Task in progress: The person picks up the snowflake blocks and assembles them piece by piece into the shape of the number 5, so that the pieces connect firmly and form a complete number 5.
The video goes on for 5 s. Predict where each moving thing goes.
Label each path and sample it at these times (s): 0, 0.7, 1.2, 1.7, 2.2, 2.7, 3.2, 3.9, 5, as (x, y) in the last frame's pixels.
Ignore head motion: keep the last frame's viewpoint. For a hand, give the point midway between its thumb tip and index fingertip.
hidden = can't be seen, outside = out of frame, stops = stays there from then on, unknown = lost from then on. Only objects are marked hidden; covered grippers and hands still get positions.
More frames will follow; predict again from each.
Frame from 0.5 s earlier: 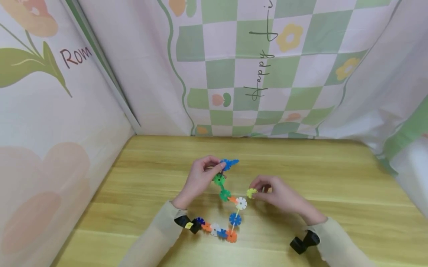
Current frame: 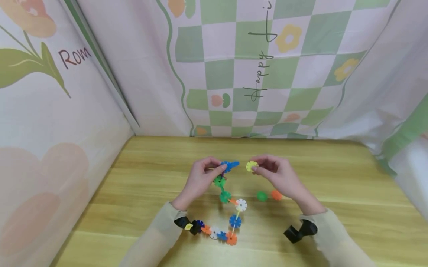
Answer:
multicolored snowflake block chain: (225, 197) (226, 197) (226, 198) (226, 199) (226, 199) (235, 199) (233, 200) stops
yellow snowflake block: (251, 167) (245, 161) (245, 161) (244, 162) (242, 163) (242, 159) (237, 162) (235, 163) (234, 164)
green snowflake block: (262, 196) (262, 196) (262, 196) (262, 196) (262, 196) (262, 196) (262, 196) (261, 195) (255, 172)
left hand: (234, 167) (235, 167) (236, 168) (235, 169) (236, 168) (237, 169) (243, 163) (241, 163) (239, 164)
right hand: (261, 166) (255, 160) (255, 161) (254, 161) (252, 163) (253, 160) (250, 162) (269, 191) (265, 170)

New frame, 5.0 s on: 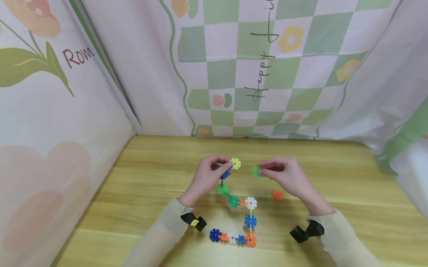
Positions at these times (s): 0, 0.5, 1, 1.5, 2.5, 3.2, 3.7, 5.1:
green snowflake block: (257, 171) (249, 165) (246, 165) stops
orange snowflake block: (278, 195) (278, 195) (278, 195) (278, 195) (278, 195) (277, 194) (273, 185) (255, 167)
right hand: (266, 170) (261, 166) (258, 166) (256, 167) (270, 174) (285, 194) (281, 185) (266, 167)

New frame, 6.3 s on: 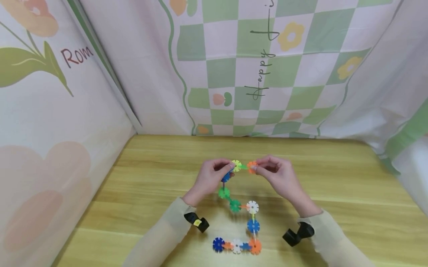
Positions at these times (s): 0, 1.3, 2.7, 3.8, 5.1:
multicolored snowflake block chain: (235, 205) (233, 198) (234, 181) (238, 173) (239, 176)
yellow snowflake block: (237, 165) (230, 165) (236, 201) (225, 198) (228, 210)
green snowflake block: (244, 167) (237, 165) (241, 202) (221, 199) (221, 206)
orange snowflake block: (252, 167) (244, 165) (246, 203) (216, 198) (215, 202)
left hand: (244, 165) (236, 164) (234, 189) (235, 157) (231, 144)
right hand: (262, 166) (257, 231) (265, 155) (246, 156) (259, 189)

